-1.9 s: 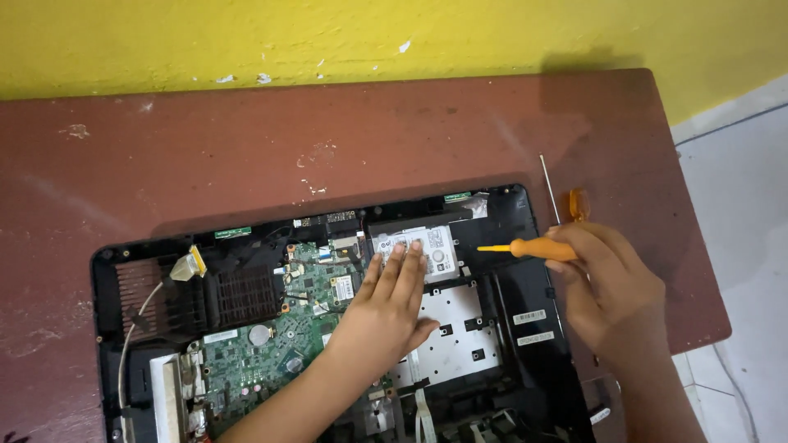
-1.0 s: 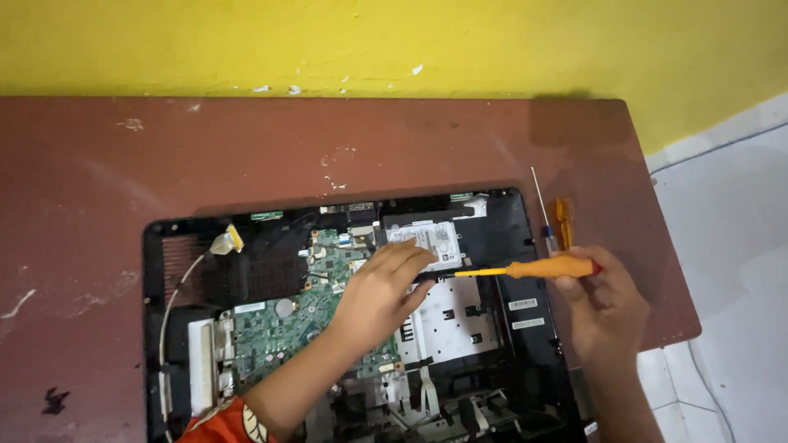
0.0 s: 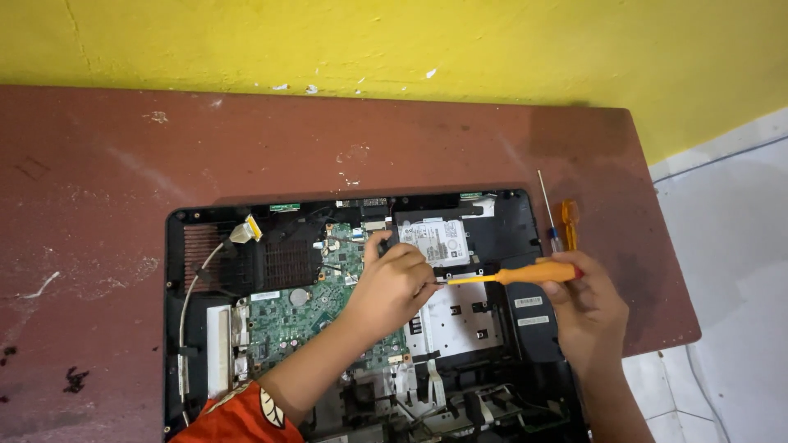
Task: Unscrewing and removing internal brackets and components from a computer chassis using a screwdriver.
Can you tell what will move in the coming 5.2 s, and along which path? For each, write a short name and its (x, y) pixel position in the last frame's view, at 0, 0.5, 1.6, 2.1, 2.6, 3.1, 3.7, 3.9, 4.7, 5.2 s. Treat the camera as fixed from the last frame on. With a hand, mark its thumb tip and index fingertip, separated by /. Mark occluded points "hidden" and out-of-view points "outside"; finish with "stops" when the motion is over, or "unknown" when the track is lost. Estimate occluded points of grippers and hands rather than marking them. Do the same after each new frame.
orange screwdriver with red cap: (527, 274) (520, 278) (518, 270) (556, 242) (532, 256) (527, 260) (520, 264) (520, 266) (511, 265) (547, 251)
left hand: (436, 286)/(423, 289) (436, 285)/(423, 288) (443, 288)/(435, 283) (441, 286)/(439, 263) (440, 283)/(443, 263) (440, 286)/(430, 282) (438, 286)/(430, 281) (438, 285)/(429, 281) (438, 287)/(427, 282) (451, 289)/(439, 255)
right hand: (547, 281)/(555, 257) (540, 287)/(543, 261) (541, 279)/(559, 231) (574, 250)/(603, 210) (551, 265)/(579, 218) (546, 269)/(572, 223) (543, 273)/(568, 226) (542, 276)/(569, 229) (534, 274)/(555, 226) (562, 261)/(602, 224)

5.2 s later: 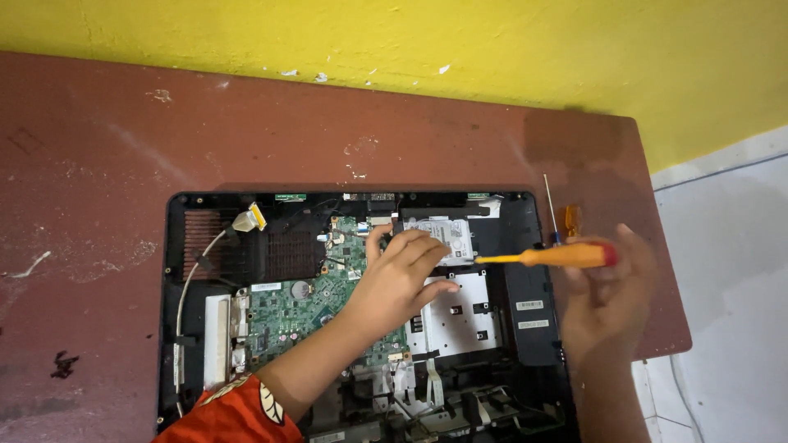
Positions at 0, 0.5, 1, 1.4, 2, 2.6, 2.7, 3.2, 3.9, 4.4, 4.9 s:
orange screwdriver with red cap: (558, 256) (553, 247) (550, 244) (543, 245) (527, 245) (537, 230) (525, 227) (528, 240) (525, 245) (510, 250) (525, 237)
left hand: (456, 289)/(445, 254) (443, 284)/(440, 263) (441, 284)/(439, 265) (442, 287)/(440, 265) (443, 281)/(443, 259) (521, 246)/(520, 235) (512, 238)/(515, 230) (500, 252)/(527, 249) (500, 255)/(538, 230) (503, 254)/(525, 231) (499, 250)/(522, 230)
right hand: (573, 267)/(616, 231) (569, 257)/(587, 228) (566, 254)/(584, 223) (555, 255)/(572, 229) (531, 227)/(574, 266) (526, 237)/(559, 264) (539, 248)/(549, 217) (518, 253)/(552, 238) (566, 274)/(536, 241) (566, 281)/(529, 254) (556, 267)/(526, 239)

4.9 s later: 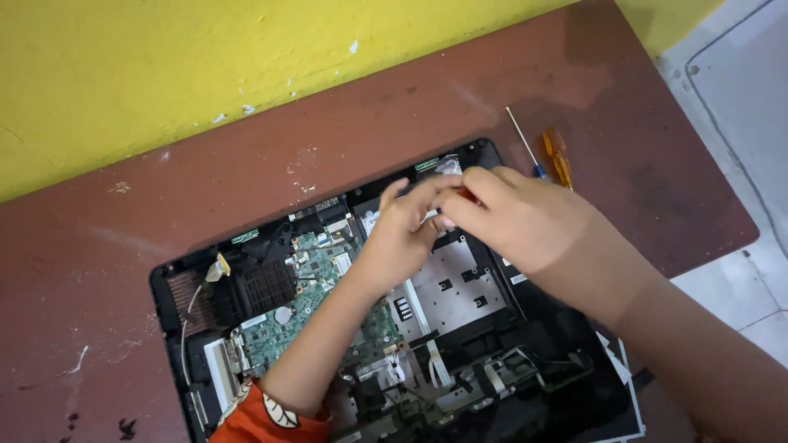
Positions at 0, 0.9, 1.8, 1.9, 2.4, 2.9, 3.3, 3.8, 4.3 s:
orange screwdriver with red cap: (463, 196) (472, 211) (473, 201) (476, 201) (464, 198) (457, 208) (460, 206) (485, 201) (527, 247)
open black computer chassis: (366, 320) (366, 320) (366, 320) (366, 320) (366, 320) (366, 320) (366, 320) (366, 320) (383, 312)
left hand: (447, 216)/(459, 189) (458, 219)/(465, 207) (468, 236)/(465, 179) (472, 231)/(461, 192) (465, 221)/(464, 178) (443, 214)/(464, 201) (445, 212)/(460, 208) (226, 346)/(235, 311) outside
right hand: (504, 216)/(458, 200) (471, 239)/(481, 209) (458, 207)/(496, 199) (458, 213)/(504, 205) (488, 183)/(498, 186) (488, 201)/(493, 210) (497, 224)/(472, 204) (483, 201)/(508, 174) (534, 273)/(548, 248)

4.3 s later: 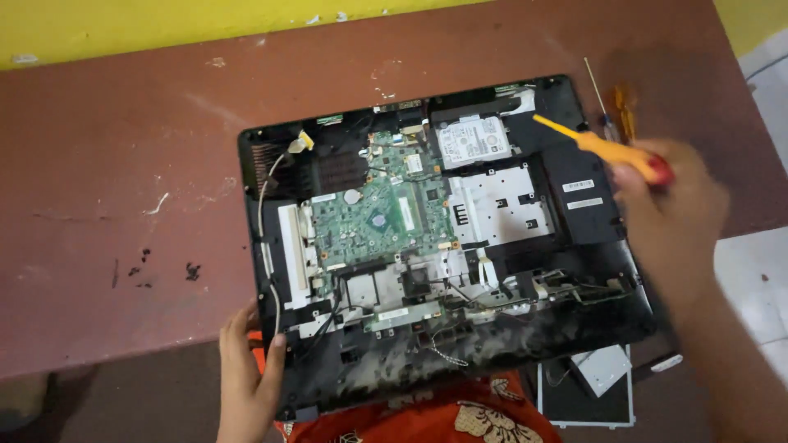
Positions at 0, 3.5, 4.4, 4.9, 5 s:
orange screwdriver with red cap: (612, 151) (639, 384) (655, 191) (626, 173) (621, 186)
open black computer chassis: (428, 237) (393, 195) (377, 252) (393, 255) (393, 254)
silver optical drive: (603, 367) (681, 347) (595, 204) (597, 197) (584, 196)
left hand: (278, 337)/(257, 303) (454, 362)/(462, 328) (543, 350)/(544, 356) (554, 337)/(552, 354) (551, 339)/(548, 354)
right hand: (614, 175)/(632, 155) (686, 379)/(681, 380) (642, 191)/(634, 180) (620, 181)/(614, 169) (600, 182)/(594, 170)

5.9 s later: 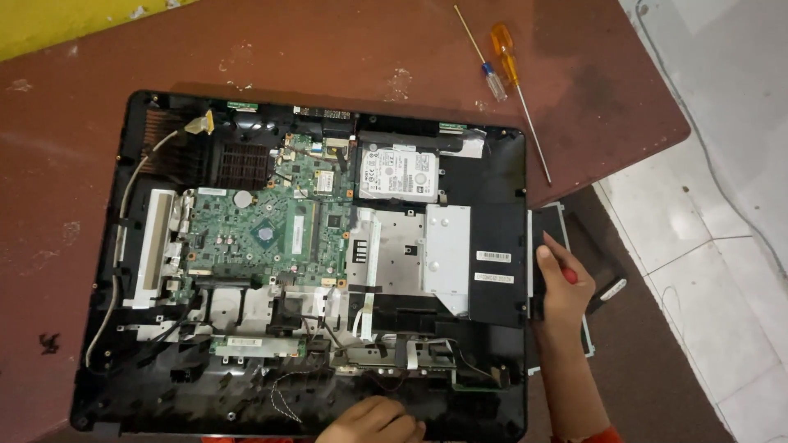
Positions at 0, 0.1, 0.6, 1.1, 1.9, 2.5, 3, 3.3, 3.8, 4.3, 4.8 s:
orange screwdriver with red cap: (560, 262) (550, 261) (538, 294) (536, 303) (533, 315) hidden hidden hidden (556, 296) (482, 340) (60, 321)
open black computer chassis: (315, 269) (315, 269) (316, 272) (316, 270) (319, 269) (323, 266) (328, 260) (323, 262) (321, 276) (263, 300) (239, 276)
silver optical drive: (449, 258) (442, 258) (431, 259) (421, 258) (406, 256) stops
left hand: (423, 424)/(410, 437) (426, 427)/(414, 440) (425, 423)/outside (427, 423)/outside (436, 434)/outside (430, 426)/outside (426, 442)/(413, 441) (432, 440)/outside (140, 385)/(76, 350) (148, 376)/(88, 340) (142, 394)/(104, 341)
right hand: (541, 249)/(545, 236) (530, 248)/(534, 234) (533, 287)/(512, 262) (511, 306)/(485, 291) (525, 289)/(501, 283) (514, 274)/(500, 251) (512, 278)/(499, 255) (514, 274)/(499, 257) (532, 271)/(536, 241) (380, 300)/(370, 250) (68, 332)/(34, 306)

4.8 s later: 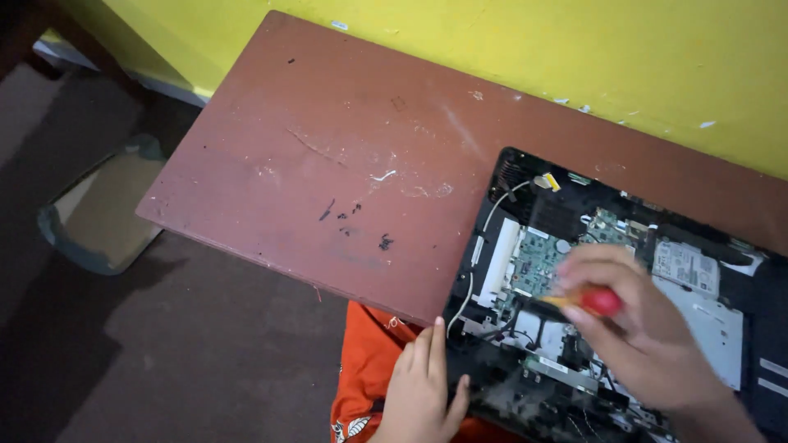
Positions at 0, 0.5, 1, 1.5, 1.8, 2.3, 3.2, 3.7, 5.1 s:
orange screwdriver with red cap: (584, 300) (485, 246) (488, 255) (518, 267) (564, 317) (606, 333) (591, 362) (778, 434) (737, 289)
open black computer chassis: (616, 308) (617, 310) (617, 316) (630, 324) stops
small black screw: hidden (432, 247) (436, 250) (439, 260) (448, 299) (477, 311) (556, 343) (606, 364) (658, 301)
left hand: (468, 376)/(441, 320) (466, 383)/(442, 325) (469, 382)/(443, 322) (463, 374)/(442, 319) (431, 312)/(410, 267) (469, 311)/(470, 303) (446, 307)/(441, 297) (577, 356)/(560, 348) (610, 290)/(630, 301)
right hand: (571, 310)/(561, 284) (491, 249)/(492, 238) (492, 258)/(493, 248) (533, 276)/(534, 256) (603, 334)/(592, 306) (664, 364)/(656, 323) (618, 378)/(610, 345) outside (728, 284)/(749, 263)

